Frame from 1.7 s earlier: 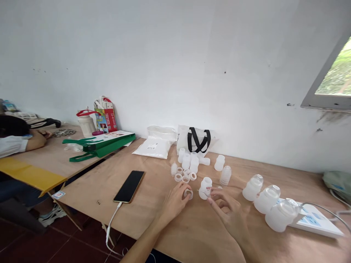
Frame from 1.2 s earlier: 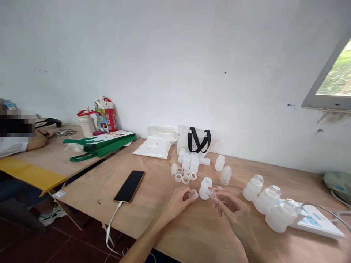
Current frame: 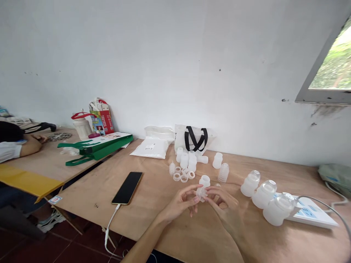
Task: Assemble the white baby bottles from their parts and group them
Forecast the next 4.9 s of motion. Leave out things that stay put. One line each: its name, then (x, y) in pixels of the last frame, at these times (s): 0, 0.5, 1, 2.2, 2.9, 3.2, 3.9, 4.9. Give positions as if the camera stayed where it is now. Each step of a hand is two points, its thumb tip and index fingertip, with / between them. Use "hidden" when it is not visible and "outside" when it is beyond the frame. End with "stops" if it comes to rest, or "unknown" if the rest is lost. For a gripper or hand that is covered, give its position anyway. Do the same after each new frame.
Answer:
clear silicone nipple: (204, 194) (199, 197) (195, 199) (199, 201) (198, 203) (198, 203) (198, 203) (191, 195)
left hand: (200, 199)/(203, 186) (199, 201)/(202, 187) (198, 200)/(201, 185) (198, 194)/(202, 192) (200, 197)/(205, 196) (200, 195)/(205, 196) (201, 198)/(199, 198) (195, 190)/(194, 189)
right hand: (207, 197)/(206, 196) (203, 202)/(196, 197) (201, 204)/(194, 202) (200, 196)/(199, 197) (199, 196)/(203, 204) (198, 197)/(201, 205) (198, 196)/(200, 200) (206, 194)/(205, 193)

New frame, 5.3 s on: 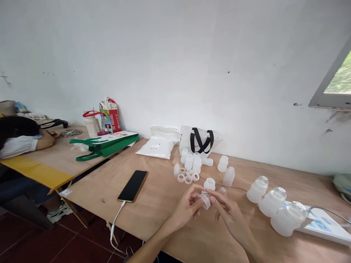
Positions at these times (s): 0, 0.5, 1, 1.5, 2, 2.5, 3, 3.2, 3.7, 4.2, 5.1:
white baby bottle body: (210, 186) (210, 186) (208, 189) (210, 198) (201, 199) (195, 195) (195, 198) (195, 197) (193, 203) (192, 216) (196, 206)
white screw ring: (205, 200) (220, 186) (217, 183) (215, 195) (214, 199) (215, 195) (210, 199) (209, 198) (210, 205) (211, 214) (213, 210)
clear silicone nipple: (202, 202) (224, 189) (221, 186) (221, 192) (220, 200) (221, 196) (216, 200) (215, 199) (216, 205) (217, 215) (218, 212)
left hand: (208, 199)/(205, 193) (206, 205)/(203, 188) (212, 204)/(201, 179) (214, 211)/(214, 193) (208, 205)/(201, 190) (204, 206)/(203, 184) (201, 209)/(194, 194) (201, 207)/(194, 192) (200, 215)/(194, 199) (198, 210)/(194, 208) (203, 210)/(199, 202)
right hand: (211, 198)/(204, 192) (227, 189)/(222, 185) (225, 193)/(221, 186) (221, 195)/(217, 190) (225, 202)/(221, 199) (225, 198)/(223, 194) (218, 204)/(214, 196) (214, 203)/(209, 193) (212, 211)/(209, 197) (216, 221)/(209, 209) (215, 215)/(211, 206)

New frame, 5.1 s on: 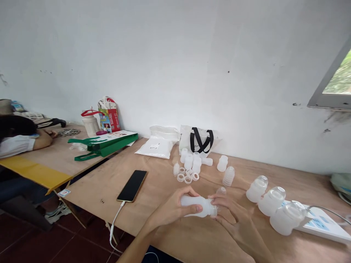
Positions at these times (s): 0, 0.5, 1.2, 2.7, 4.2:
white baby bottle body: (197, 206) (196, 203) (196, 202) (194, 189) (209, 203)
white screw ring: (213, 210) (211, 205) (211, 205) (207, 185) (223, 199)
clear silicone nipple: (218, 212) (218, 206) (217, 206) (212, 183) (229, 198)
clear dome cap: (221, 193) (221, 193) (221, 193) (219, 199) (230, 198)
left hand: (204, 210)/(199, 202) (204, 212)/(199, 196) (204, 213)/(199, 195) (197, 198)/(195, 180) (215, 215)/(206, 198)
right hand: (215, 215)/(211, 206) (216, 207)/(211, 195) (212, 209)/(210, 203) (224, 204)/(216, 191) (231, 203)/(226, 192)

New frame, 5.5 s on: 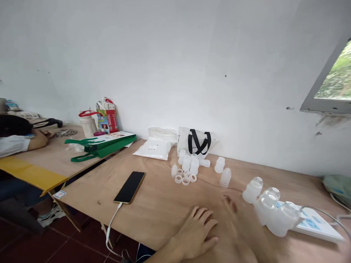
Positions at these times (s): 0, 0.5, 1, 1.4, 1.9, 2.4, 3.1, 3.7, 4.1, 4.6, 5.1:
right hand: (224, 200)/(221, 202) (178, 229)/(174, 226) (192, 220)/(185, 215) (203, 218)/(196, 203) (202, 218)/(195, 205) stops

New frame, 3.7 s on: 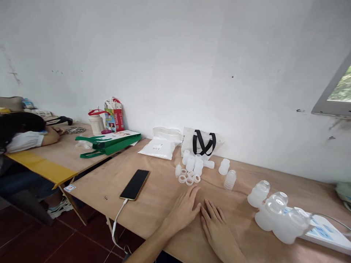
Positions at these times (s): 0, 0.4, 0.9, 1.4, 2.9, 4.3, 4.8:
white screw ring: (197, 178) (197, 178) (201, 181) hidden (198, 193) stops
white screw ring: (189, 181) (189, 181) (190, 182) hidden (197, 204) stops
clear silicone nipple: hidden (178, 168) (178, 168) (178, 168) (178, 168) (180, 169) (189, 185)
clear silicone nipple: hidden hidden hidden hidden hidden (181, 170) (190, 187)
left hand: (197, 205)/(199, 188) (196, 206)/(194, 190) (202, 195)/(199, 183) (202, 187)/(199, 186) (183, 165)/(179, 167) (183, 172)/(181, 167) (194, 192)/(192, 187)
right hand: (203, 219)/(198, 206) (203, 219)/(198, 205) (203, 218)/(198, 205) (203, 219)/(198, 206) (204, 218)/(201, 213) (201, 219)/(197, 203) (201, 218)/(197, 203)

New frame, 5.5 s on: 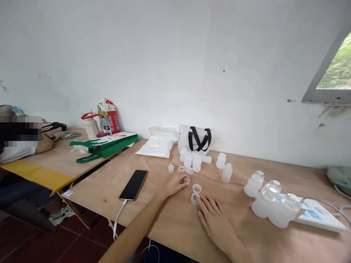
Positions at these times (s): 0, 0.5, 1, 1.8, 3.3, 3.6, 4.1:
clear silicone nipple: (186, 180) (188, 178) (187, 190) (186, 194) stops
left hand: (189, 184)/(189, 181) (190, 181)/(189, 178) (189, 197)/(190, 186) (181, 177)/(181, 176) (191, 184)/(192, 185) (191, 182)/(191, 184) (189, 167)/(189, 162)
right hand: (200, 212)/(196, 198) (200, 212)/(195, 198) (201, 212)/(195, 197) (196, 202)/(190, 191) (198, 197)/(194, 194) (217, 181)/(216, 173) (224, 171)/(232, 165)

